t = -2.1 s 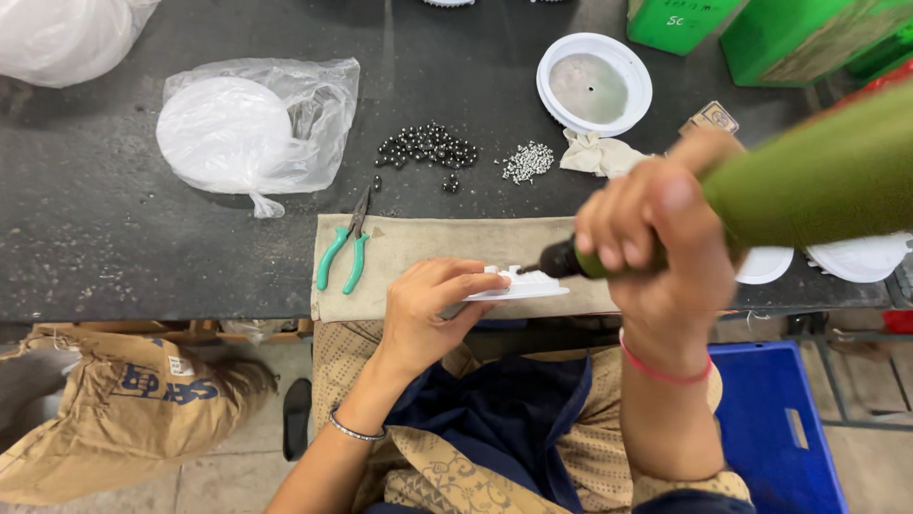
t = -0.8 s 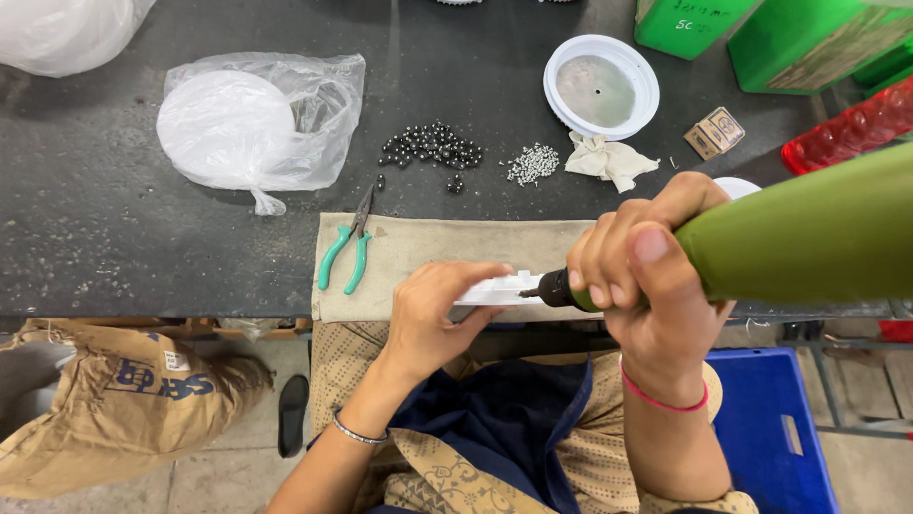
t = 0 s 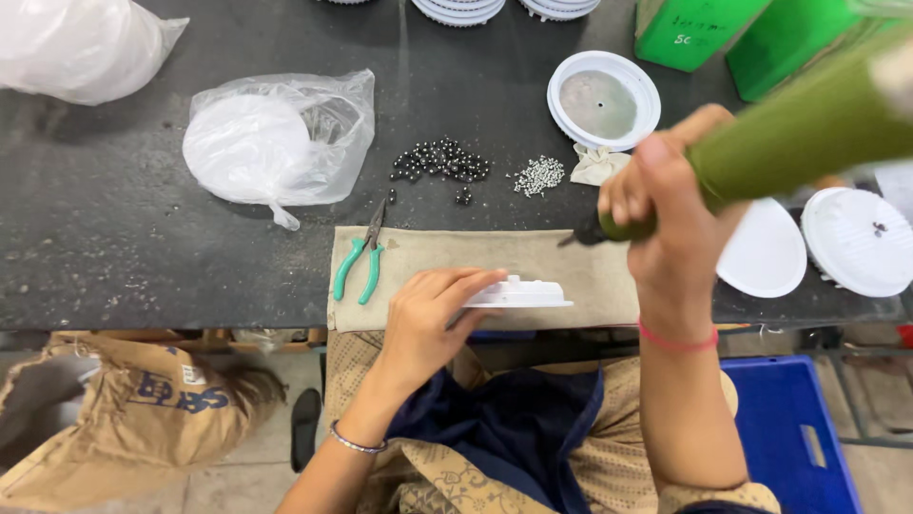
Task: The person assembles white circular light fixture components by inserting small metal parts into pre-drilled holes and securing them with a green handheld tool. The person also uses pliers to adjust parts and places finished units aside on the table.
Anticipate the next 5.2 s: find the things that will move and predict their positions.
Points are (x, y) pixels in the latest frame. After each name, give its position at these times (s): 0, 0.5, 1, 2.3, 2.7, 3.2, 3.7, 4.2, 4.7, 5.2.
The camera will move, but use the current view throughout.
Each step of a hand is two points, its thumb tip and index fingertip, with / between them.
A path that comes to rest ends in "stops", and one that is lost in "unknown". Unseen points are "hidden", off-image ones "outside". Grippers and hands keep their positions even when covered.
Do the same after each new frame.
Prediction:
green electric screwdriver: (778, 143) (649, 94) stops
white round ribbed light fixture: (502, 294) (465, 272) (482, 293) (514, 300) (507, 305) (504, 307) (504, 309) (497, 312) stops
small silver screw: hidden hidden hidden hidden hidden (560, 223) (541, 313) (512, 333) stops
left hand: (491, 310)/(499, 269) (426, 275)/(410, 249) (466, 313)/(433, 245) (487, 315)/(512, 293) (483, 327)/(520, 305) (481, 329)/(515, 307) (483, 327)/(497, 301) (480, 333)/(497, 305) (486, 329)/(497, 300) (488, 327)/(497, 295)
right hand: (653, 147)/(663, 180) (614, 251)/(613, 229) (521, 318)/(528, 285) (593, 239)/(595, 229) (539, 197)/(546, 197) (565, 214)/(572, 209) (570, 304)/(556, 300) (538, 337)/(522, 325) stops

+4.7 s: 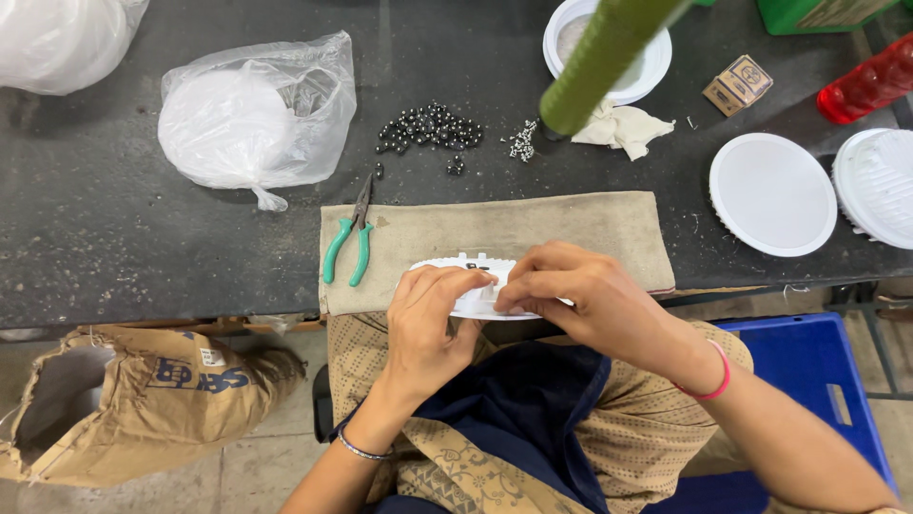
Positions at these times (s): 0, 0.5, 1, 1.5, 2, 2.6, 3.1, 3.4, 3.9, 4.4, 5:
green electric screwdriver: (606, 54) (606, 54) (606, 54) (797, 208) (780, 212) (764, 220) (786, 129) (813, 25) outside stops
white round ribbed light fixture: (482, 287) (481, 287) (495, 282) (491, 272) (493, 271) (491, 275) (486, 264) (484, 273) (504, 287) (720, 243) (761, 191)
left hand: (475, 307)/(481, 278) (477, 305)/(481, 273) (483, 300)/(485, 276) (482, 289)/(476, 272) (484, 287)/(479, 272) (490, 287)/(469, 254) (497, 274)/(474, 229) (481, 288)/(470, 244) (469, 308)/(493, 289) (509, 294)/(513, 240) (408, 254)/(398, 219)
right hand: (524, 310)/(503, 303) (525, 308)/(502, 304) (587, 118)/(676, 20) (754, 184)/(722, 217) (689, 192)/(672, 220) (654, 203)/(654, 231) (591, 181)/(615, 213) (640, 66)/(662, 93) (605, 225)/(589, 225) (757, 288)/(745, 272) (782, 227)/(776, 235)

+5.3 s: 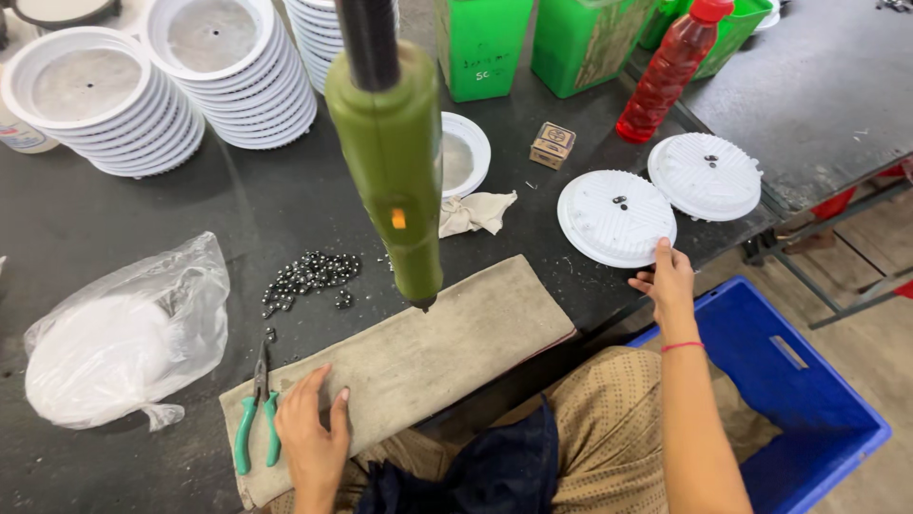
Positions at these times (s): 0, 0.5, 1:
left hand: (344, 395)/(325, 369) (337, 394)/(323, 372) (325, 377)/(313, 363)
right hand: (660, 238)/(652, 245) (648, 252)/(651, 254) (644, 250)/(640, 249)

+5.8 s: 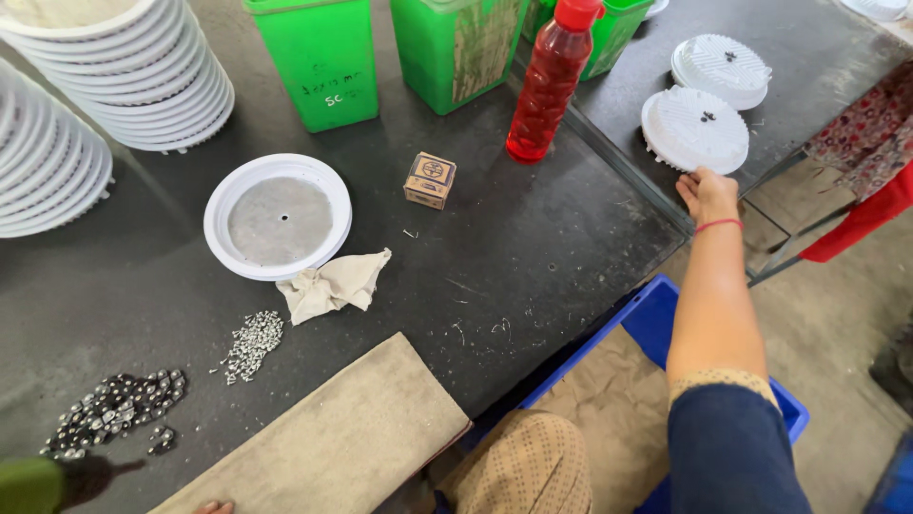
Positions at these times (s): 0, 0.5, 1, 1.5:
white round ribbed light fixture: (695, 130) (677, 139) stops
left hand: (227, 490)/(224, 486) outside/(226, 506) outside outside
right hand: (695, 147)/(692, 147) (520, 467)/(475, 457) unknown

